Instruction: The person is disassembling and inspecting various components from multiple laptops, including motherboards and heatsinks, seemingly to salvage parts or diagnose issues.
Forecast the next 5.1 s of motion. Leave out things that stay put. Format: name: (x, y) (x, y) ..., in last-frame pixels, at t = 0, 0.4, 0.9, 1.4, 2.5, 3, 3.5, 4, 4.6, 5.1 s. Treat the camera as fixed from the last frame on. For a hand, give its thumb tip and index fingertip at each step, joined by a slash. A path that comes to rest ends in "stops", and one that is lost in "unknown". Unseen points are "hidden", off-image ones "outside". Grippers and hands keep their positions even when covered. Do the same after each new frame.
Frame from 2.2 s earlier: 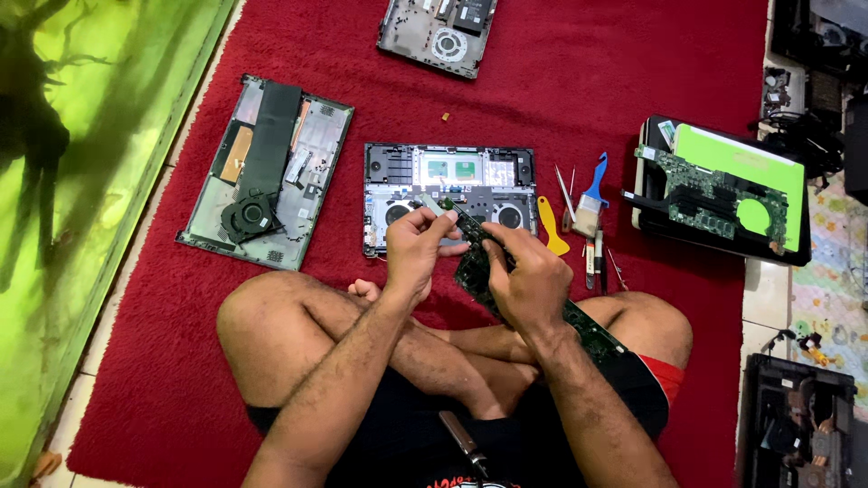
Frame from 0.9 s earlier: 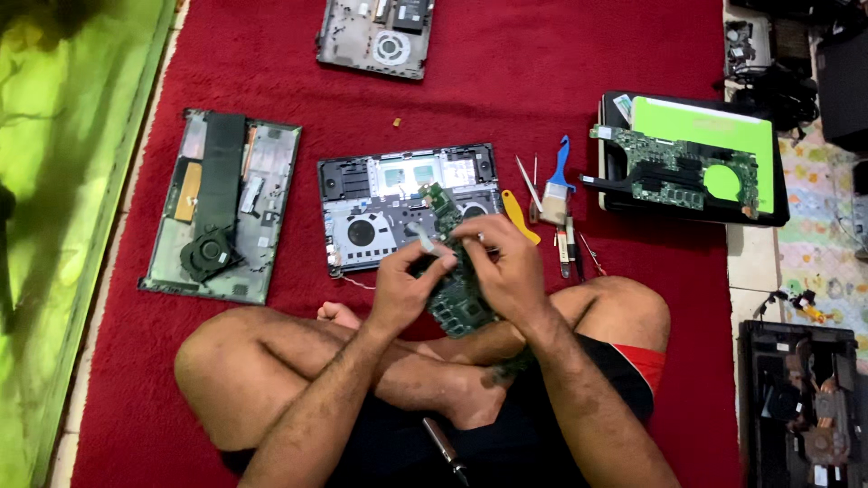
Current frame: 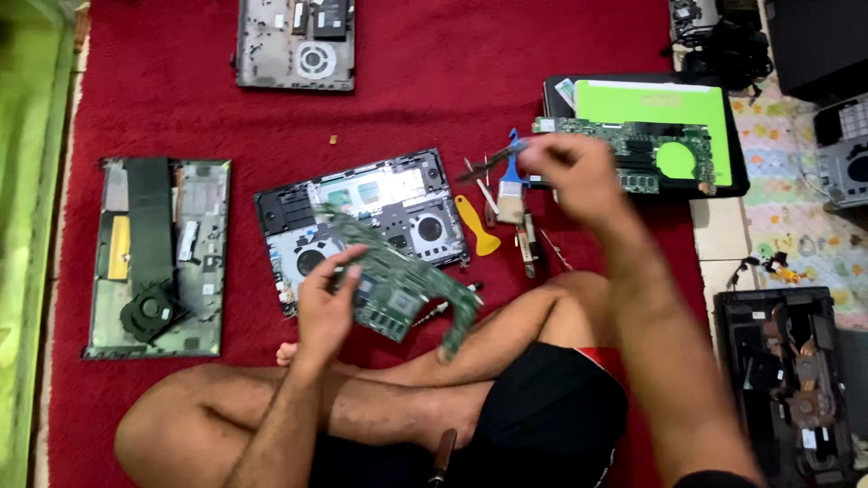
bare green motherboard: (400, 282) (359, 248) (367, 243) (380, 238) (334, 174) (327, 169) stops
small circuit board with ribbon cable: (494, 160) (649, 92) (642, 110) stops
motherboard with black heatsink: (627, 157) (627, 157) (627, 157) (627, 157) (433, 232) (381, 234) (364, 237) (374, 237) stops
precision screwdriver: (441, 309) (441, 309) (441, 309) (441, 309) (441, 309) (441, 309) (444, 305) (438, 274) (435, 236) (406, 227)
left hand: (357, 269)/(365, 246) (310, 248)/(303, 230) (323, 246)/(312, 230) (334, 245)/(322, 227) (299, 194)/(288, 176) (300, 177)/(293, 167) (320, 232)/(316, 202) (378, 257)/(378, 238) (385, 264)/(385, 246) (384, 265)/(385, 248)
right hand: (519, 157)/(520, 148) (665, 98)/(660, 93) (678, 105)/(677, 98) (656, 173)/(702, 177) (460, 240)/(474, 247) (401, 256)/(418, 252) (414, 318)/(405, 284) (450, 282)/(445, 271) (435, 234)/(436, 234) (412, 234)/(417, 237)

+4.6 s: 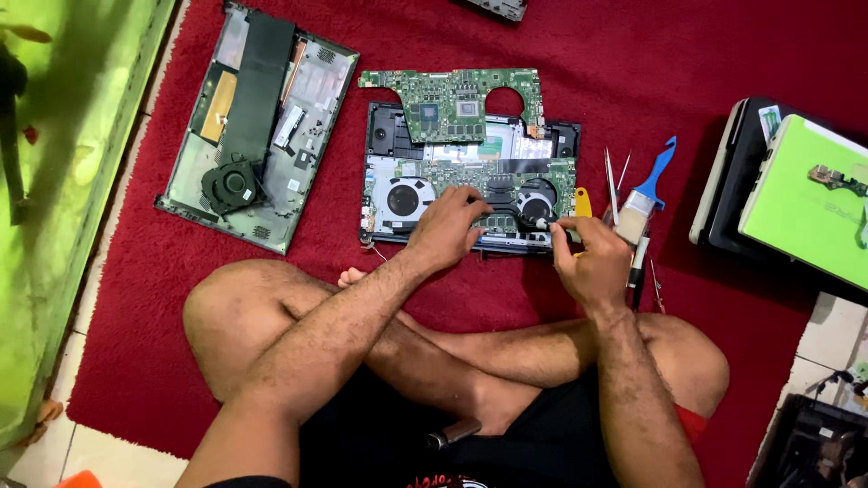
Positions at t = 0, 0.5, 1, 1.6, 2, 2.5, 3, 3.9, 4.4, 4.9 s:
precision screwdriver: (553, 228) (527, 206) (556, 200) (595, 192) (621, 186) (610, 218) (545, 228) (522, 229) (510, 223) (509, 221)
left hand: (480, 230)/(487, 212) (478, 232)/(486, 215) (479, 233)/(486, 215) (469, 227)/(476, 210) (443, 242)/(436, 204) (417, 242)/(421, 196) (474, 240)/(481, 200) (469, 239)/(475, 202) (469, 238)/(474, 204) (487, 238)/(493, 210)
right hand: (554, 225)/(556, 226) (531, 216)/(533, 220) (524, 216)/(522, 223) (528, 215)/(526, 216) (614, 196)/(620, 183) (612, 222)/(616, 211) (537, 227)/(536, 220) (530, 230)/(531, 227) (522, 226)/(527, 234) (518, 231)/(521, 236)

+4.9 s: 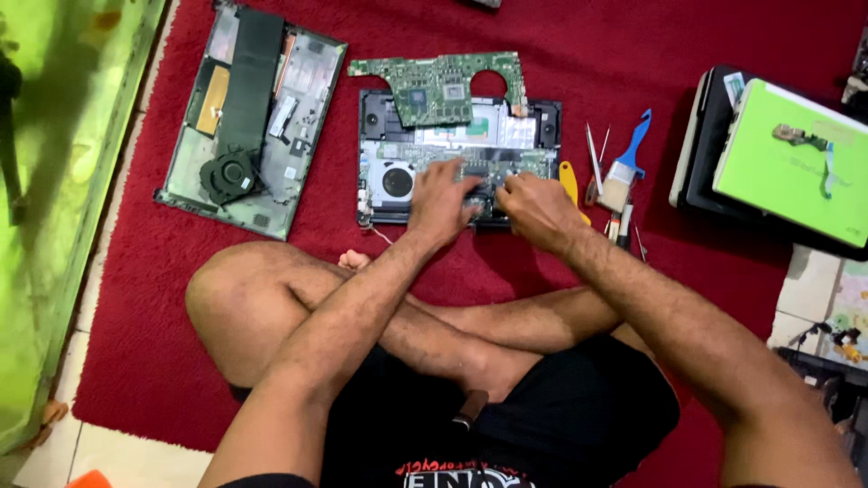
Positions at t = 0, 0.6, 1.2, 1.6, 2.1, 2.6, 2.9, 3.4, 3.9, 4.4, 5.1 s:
precision screwdriver: (496, 190) (494, 194) (496, 189) (498, 193) (521, 173) (518, 172) (509, 171) (504, 170) hidden hidden hidden
left hand: (476, 210)/(481, 182) (484, 214)/(486, 193) (482, 208)/(484, 198) (483, 206)/(485, 196) (476, 177)/(470, 191) (456, 159)/(453, 169) (454, 155)/(452, 165) (458, 155)/(455, 163) (458, 155)/(458, 166) (452, 148)/(452, 158) (339, 56)/(343, 93)
right hand: (505, 199)/(509, 203) (504, 195)/(502, 188) (506, 190)/(509, 183) (505, 199)/(507, 189) (526, 175)/(525, 169) (520, 170)/(519, 166) (513, 171)/(513, 169) (500, 177)/(521, 179) (506, 167)/(518, 166) (504, 170)/(512, 168) (499, 163)/(501, 145)

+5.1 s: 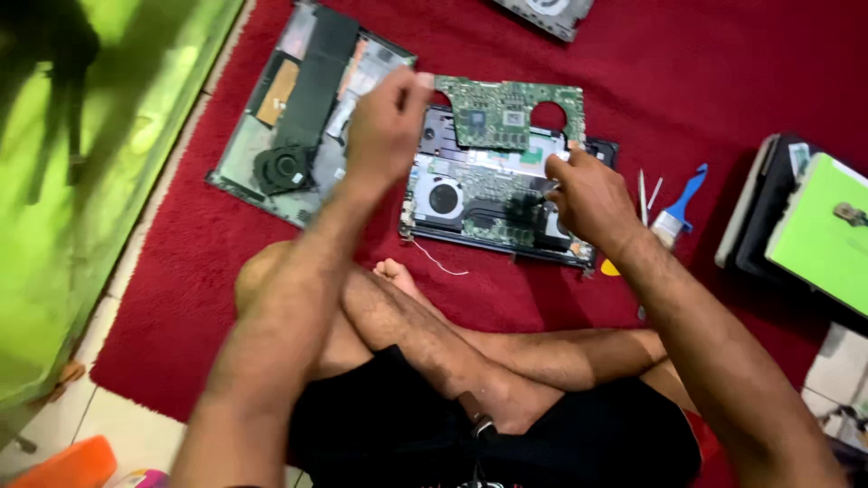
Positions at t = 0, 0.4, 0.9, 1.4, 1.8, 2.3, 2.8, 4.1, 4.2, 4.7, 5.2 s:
precision screwdriver: hidden hidden hidden hidden (554, 197) (559, 196) (528, 180) (532, 194) hidden hidden hidden
left hand: (426, 76)/(421, 110) (357, 140)/(363, 150) (333, 158)/(324, 150) (363, 118)/(359, 107) (437, 165)/(440, 154) (456, 174)/(459, 173) (480, 186)/(483, 179) (322, 125)/(327, 129) (323, 132)/(330, 136) (337, 152)/(324, 142) (343, 161)/(322, 145)
right hand: (553, 196)/(558, 179) (547, 186)/(570, 187) (554, 184)/(572, 187) (561, 195)/(560, 184) (556, 194)/(560, 188) (564, 201)/(561, 194) (541, 179)/(546, 170) (534, 195)/(539, 197) (529, 193)/(548, 198) (527, 187)/(546, 194) (513, 190)/(544, 197)

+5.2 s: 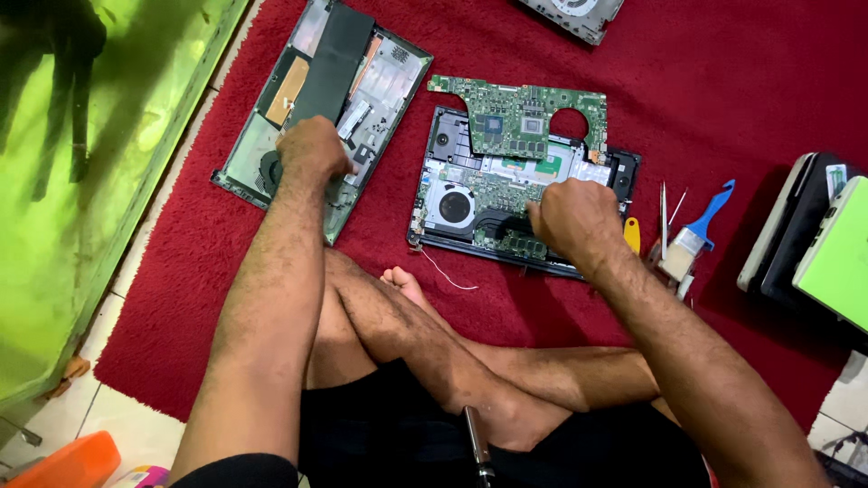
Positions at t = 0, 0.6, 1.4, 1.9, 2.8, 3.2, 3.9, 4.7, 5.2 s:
precision screwdriver: hidden hidden hidden hidden (540, 213) (540, 215) (576, 207) (557, 242) (533, 238)
left hand: (351, 167)/(330, 149) (358, 133)/(361, 138) (538, 217)/(534, 216) (536, 225)/(536, 213) (524, 219)/(527, 211) (525, 219)/(526, 211) (521, 203)/(523, 202) (345, 148)/(341, 145) (346, 169)/(347, 168)
right hand: (528, 205)/(560, 213) (545, 217)/(554, 216) (548, 219)/(559, 223) (541, 216)/(537, 210) (552, 209)/(542, 200) (556, 211)/(539, 200) (581, 206)/(577, 198) (552, 242)/(561, 237) (545, 245)/(545, 243)

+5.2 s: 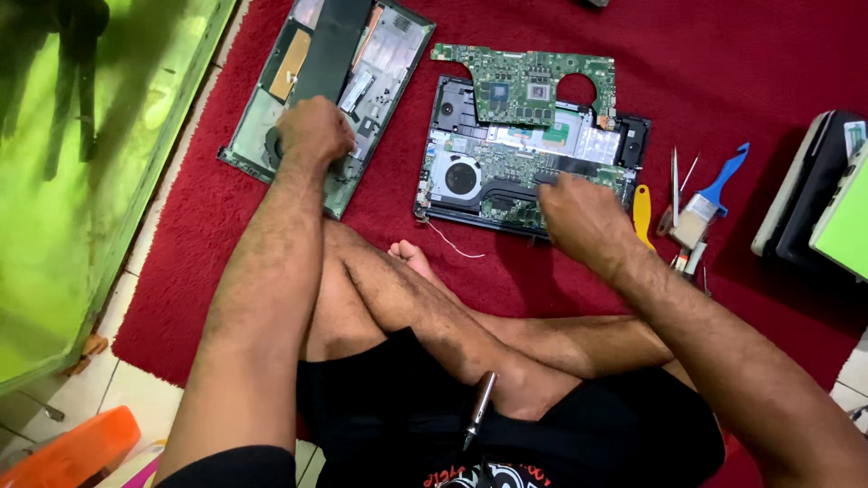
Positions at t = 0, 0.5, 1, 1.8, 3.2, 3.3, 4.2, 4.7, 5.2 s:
bare green motherboard: (523, 85) (523, 85) (523, 85) (523, 85) (523, 85) (523, 85) (523, 85) (523, 85) (537, 36)
motherboard with black heatsink: (518, 182) (518, 182) (518, 182) (518, 182) (518, 182) (518, 182) (543, 185) (728, 109) (632, 209)
precision screwdriver: (540, 203) (542, 205) (539, 205) (532, 204) (559, 258) (559, 270) (587, 160) (791, 135) (646, 203)
open laptop chassis with two fans: (532, 163) (532, 163) (532, 163) (532, 163) (532, 163) (532, 163) (532, 163) (531, 167) (570, 91)
left hand: (350, 142)/(352, 140) (472, 183)/(480, 172) (534, 210)/(538, 205) (522, 218)/(524, 206) (504, 165)/(502, 163) (472, 115)/(463, 120) (369, 115)/(353, 116) (499, 225)/(515, 220) (528, 140)/(526, 140)
right hand: (553, 209)/(553, 207) (540, 206)/(567, 206) (543, 206)/(536, 199) (545, 199)/(547, 198) (551, 260)/(560, 249) (551, 271)/(563, 260) (571, 173)/(571, 161) (754, 127)/(764, 117) (618, 208)/(620, 193)

